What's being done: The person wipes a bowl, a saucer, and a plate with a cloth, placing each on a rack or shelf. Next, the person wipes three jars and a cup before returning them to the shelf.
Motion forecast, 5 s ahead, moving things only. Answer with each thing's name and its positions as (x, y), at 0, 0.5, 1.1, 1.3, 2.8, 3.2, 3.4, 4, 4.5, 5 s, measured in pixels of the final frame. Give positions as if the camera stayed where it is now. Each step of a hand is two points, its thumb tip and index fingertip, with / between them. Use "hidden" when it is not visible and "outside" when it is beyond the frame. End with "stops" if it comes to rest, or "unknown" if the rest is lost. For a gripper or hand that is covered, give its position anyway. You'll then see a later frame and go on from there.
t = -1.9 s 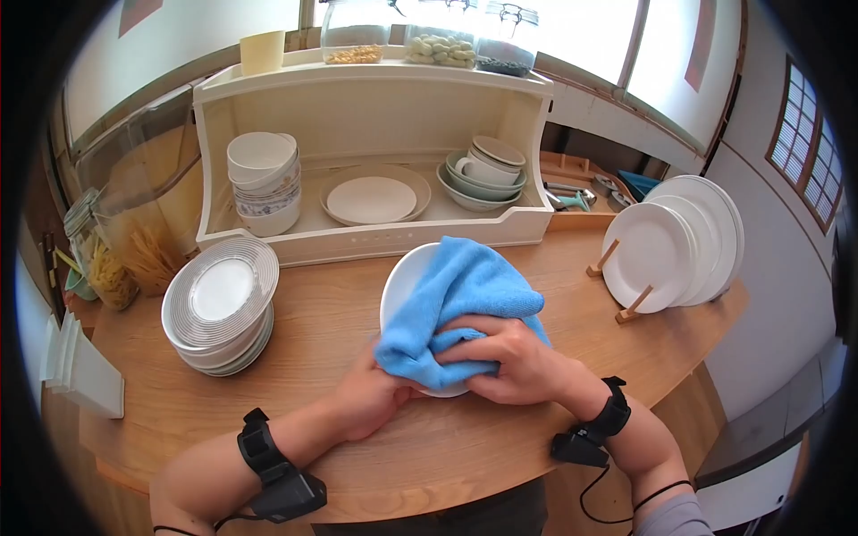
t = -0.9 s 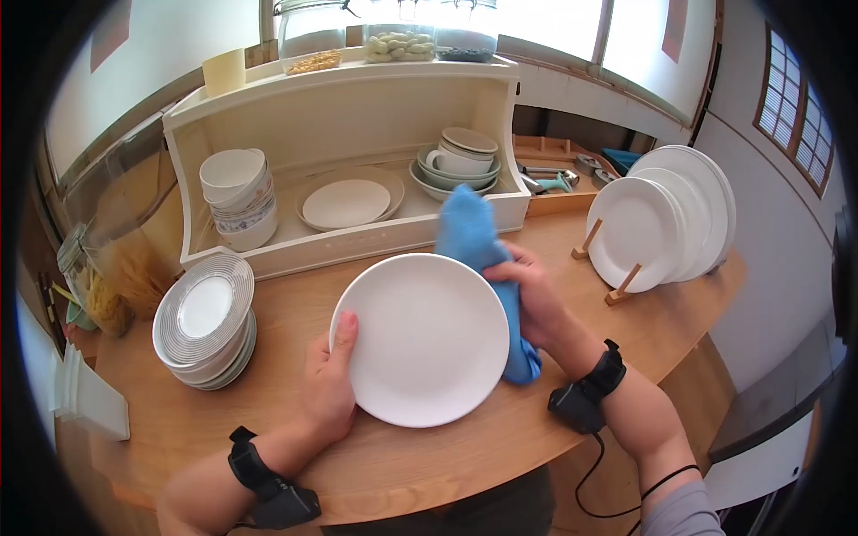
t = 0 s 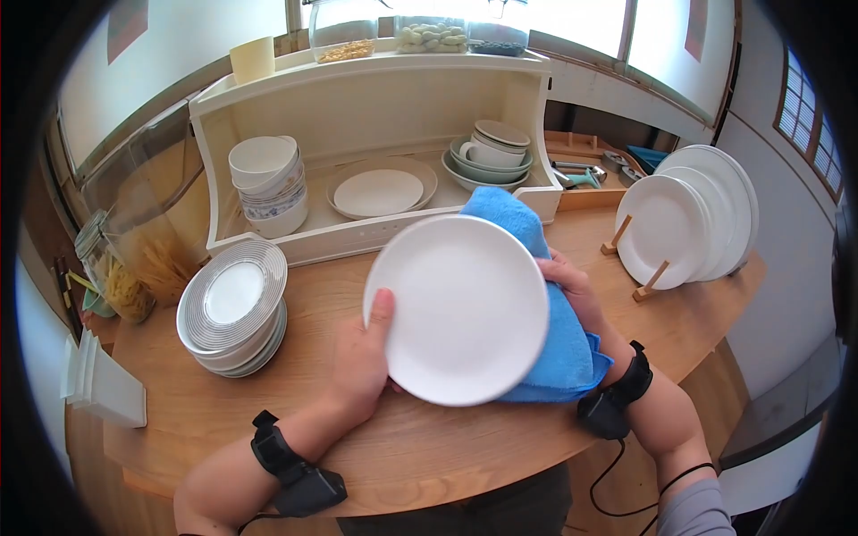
blue cloth: (552, 315) (538, 373) (522, 380) (517, 354) (505, 387) (505, 388) (499, 385) (499, 383) (516, 332) (523, 292)
plain white plate: (456, 310) (439, 298) (400, 279) (389, 278) (372, 191) stops
plate with grey striped rim: (233, 293) (233, 293) (233, 293) (233, 293) (233, 293) (233, 293) (233, 293) (212, 295) (392, 290) (452, 312)
left hand: (376, 289)/(410, 329) (371, 285)/(408, 324) (345, 269)/(381, 284) (340, 267)/(366, 273) (343, 196)/(321, 192) (333, 225)/(321, 214) (218, 266)/(202, 253) (169, 292)/(176, 295) (311, 284)/(310, 287) (441, 344)/(438, 306)
right hand: (527, 274)/(493, 256) (501, 303)/(474, 285) (504, 347)/(456, 319) (511, 309)/(493, 306) (486, 358)/(463, 350) (487, 357)/(466, 350) (482, 358)/(461, 350) (483, 353)/(464, 347) (511, 284)/(491, 273) (522, 256)/(520, 244)

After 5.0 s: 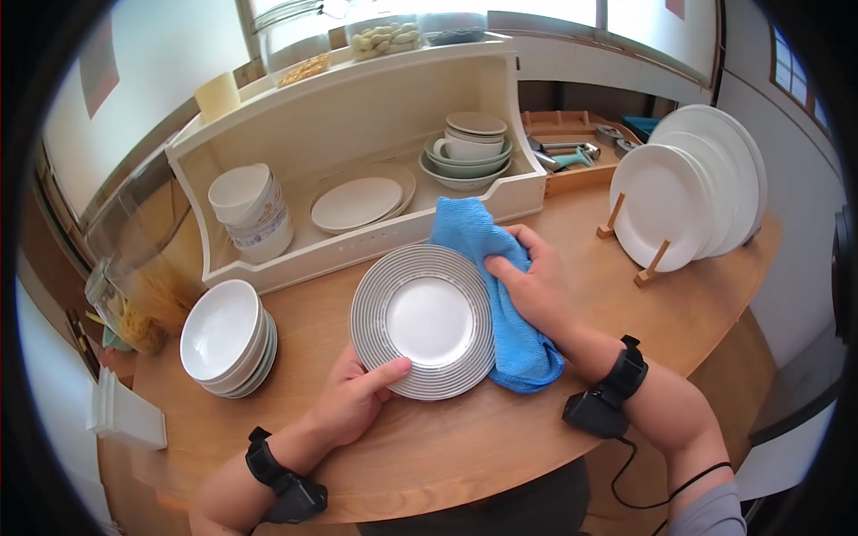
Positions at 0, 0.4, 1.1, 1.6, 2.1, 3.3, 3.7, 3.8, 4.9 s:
blue cloth: (499, 295) (452, 277) (480, 246) (485, 257) (452, 251) (445, 403) (488, 337) (468, 373) (493, 334)
plate with grey striped rim: (426, 322) (421, 321) (432, 315) (405, 300) (427, 334) (340, 304) (418, 351) (416, 381) (372, 330)
left hand: (407, 359)/(406, 319) (403, 368)/(402, 316) (404, 382)/(414, 318) (388, 365)/(392, 307) (388, 357)/(398, 324) (335, 306)/(377, 318) (394, 319)/(427, 331) (397, 334)/(431, 348) (337, 310)/(367, 308)
right hand: (492, 256)/(492, 243) (455, 288)/(455, 253) (482, 271)/(457, 242) (488, 314)/(465, 308) (490, 274)/(459, 240) (416, 410)/(397, 380) (472, 290)/(473, 252) (434, 328)/(435, 294) (485, 289)/(470, 281)

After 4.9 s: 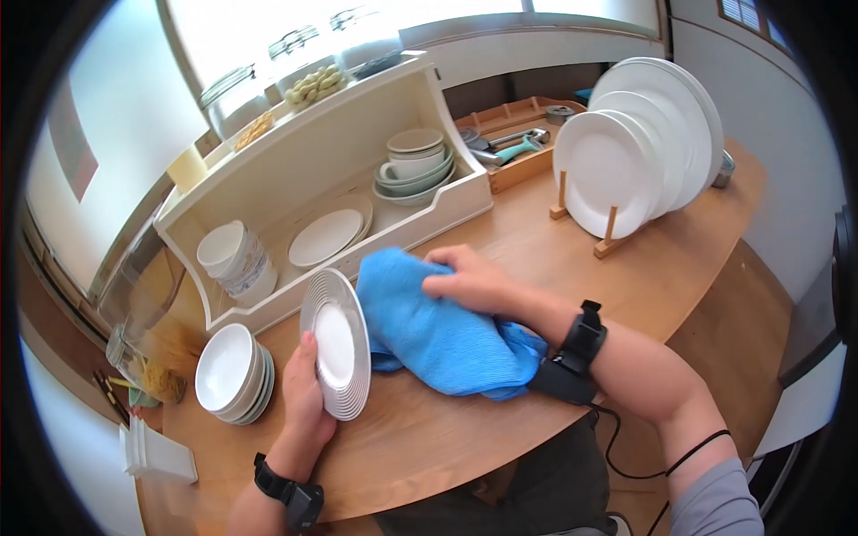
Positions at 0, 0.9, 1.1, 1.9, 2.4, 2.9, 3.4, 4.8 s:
blue cloth: (442, 332) (439, 356) (436, 357) (433, 350) (430, 347) (418, 324) (415, 302) (389, 265)
plate with grey striped rim: (334, 344) (318, 231) (323, 233) (331, 232) stops
shallow white bowl: (225, 366) (225, 366) (225, 366) (225, 366) (221, 368) (285, 332) (394, 325) (381, 333)
left hand: (305, 333)/(332, 328) (293, 218)/(293, 230) (296, 229)/(294, 240) (213, 331)/(201, 332) (195, 367)/(201, 375) (242, 366)/(258, 335) (367, 360)/(352, 305) (363, 374)/(335, 297)
right hand: (424, 294)/(415, 288) (417, 316)/(415, 305) (418, 316)/(413, 301) (416, 315)/(417, 302) (421, 313)/(419, 302) (416, 278)/(413, 273) (398, 289)/(396, 260) (421, 300)/(399, 293)

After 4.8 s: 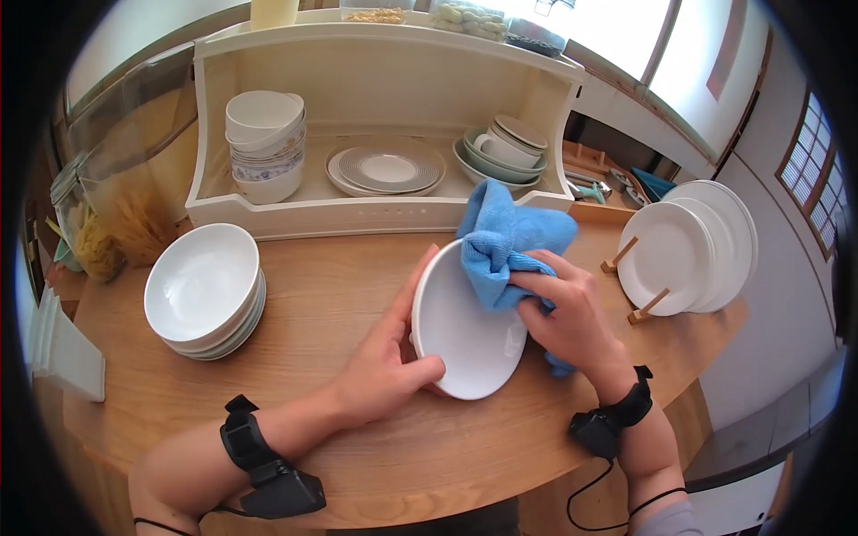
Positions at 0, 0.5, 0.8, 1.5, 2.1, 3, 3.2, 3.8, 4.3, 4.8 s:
blue cloth: (509, 248) (496, 292) (546, 238) (533, 281) (566, 360) (546, 371) (517, 397) (504, 394) (506, 393) (513, 390)
shallow white bowl: (469, 319) (455, 327) (468, 317) (435, 376) (427, 323) (467, 400) (377, 298) (403, 146) (392, 153) (392, 155)
left hand: (442, 363)/(431, 252) (417, 348)/(417, 276) (412, 294)/(418, 273) (513, 315)/(515, 283) (418, 277)/(429, 287) (450, 323)/(447, 329) (352, 259)/(369, 264) (363, 136)/(363, 147) (354, 157)/(348, 165) (238, 195)/(201, 213)
right hand: (527, 300)/(508, 283) (527, 359)/(511, 367) (589, 256)/(573, 238) (525, 348)/(535, 282) (558, 336)/(568, 284) (487, 334)/(475, 301) (485, 393)/(470, 360) (485, 370)/(469, 346) (486, 372)/(470, 349) (482, 370)/(489, 289)

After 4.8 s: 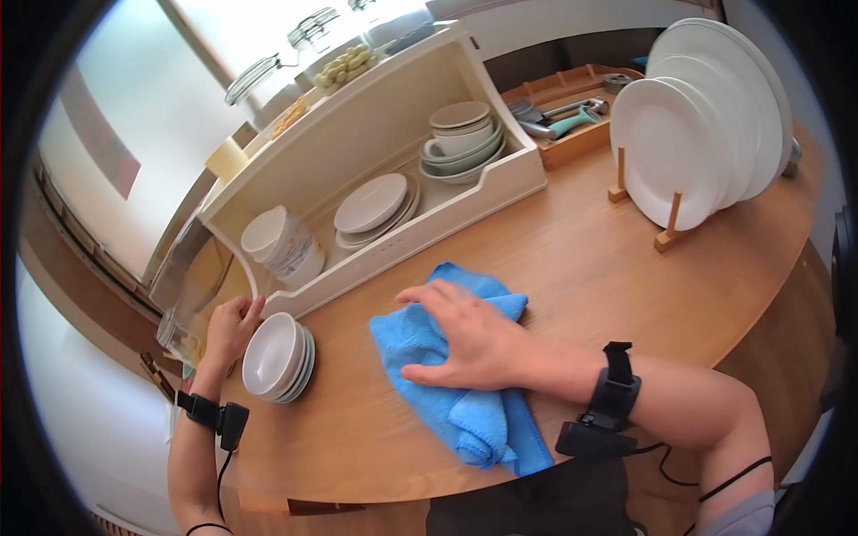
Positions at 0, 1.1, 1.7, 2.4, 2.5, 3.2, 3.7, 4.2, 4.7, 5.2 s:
blue cloth: (459, 382) (443, 288) (399, 302) (403, 253) (380, 264) (418, 204) (352, 270) (375, 373) (423, 359) (421, 340)
shallow white bowl: (271, 354) (405, 329) (422, 335) (429, 319) (426, 319) (445, 328) (411, 333) (344, 301) (401, 362) (409, 358)
left hand: (263, 299)/(251, 317) (368, 363)/(378, 310) (402, 356)/(392, 303) (394, 369)/(372, 289) (395, 368)/(375, 291) (387, 365)/(390, 303) (345, 321)/(380, 317) (322, 306)/(357, 312) (365, 329)/(397, 341) (365, 328)/(390, 334)
right hand: (414, 371)/(404, 302) (446, 271)/(455, 180) (419, 335)/(386, 289) (438, 286)/(422, 271) (412, 297)/(395, 279) (470, 224)/(466, 209) (364, 295)/(359, 273) (347, 351)/(350, 340) (375, 282)/(374, 292) (380, 289)/(376, 288)

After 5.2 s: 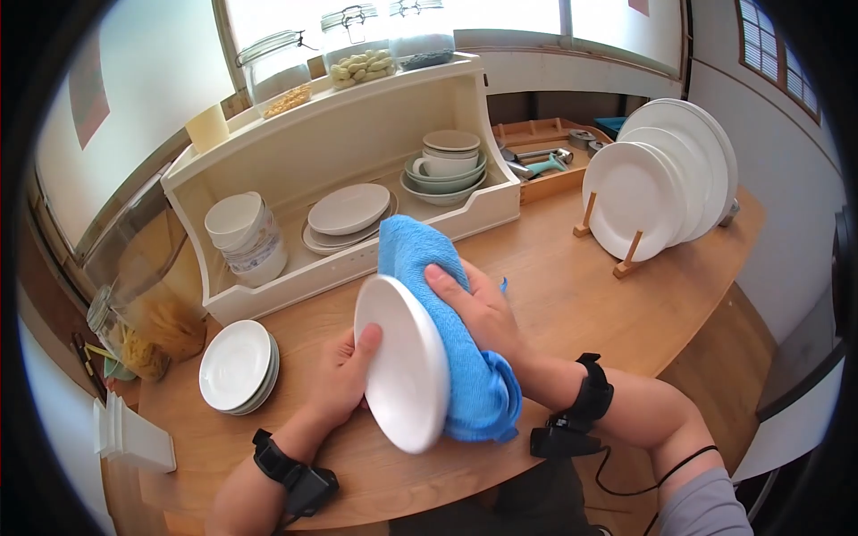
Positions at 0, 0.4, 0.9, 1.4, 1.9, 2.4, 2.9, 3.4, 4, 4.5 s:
blue cloth: (453, 332) (435, 383) (438, 380) (440, 381) (435, 386) (434, 384) (437, 343) (450, 310) (370, 321) (417, 289)
shallow white bowl: (402, 362) (312, 278) (335, 192) (345, 204) stops
white saucer: (235, 364) (235, 364) (235, 364) (235, 364) (235, 364) (224, 363) (348, 336) (387, 342) (378, 377) (387, 342)
left hand: (365, 327)/(385, 336) (291, 304)/(315, 320) (300, 200)/(301, 219) (315, 211)/(309, 233) (237, 320)/(213, 325) (195, 355)/(199, 356) (288, 341)/(286, 330) (359, 384)/(370, 332) (349, 387)/(367, 333) (359, 387)/(364, 322)
right hand: (422, 278)/(401, 280) (380, 371)/(378, 357) (385, 380)/(391, 367) (385, 380)/(388, 366) (389, 382)/(388, 365) (388, 373)/(393, 364) (414, 289)/(409, 286) (424, 272)/(426, 263) (372, 372)/(348, 337) (436, 336)/(395, 315)

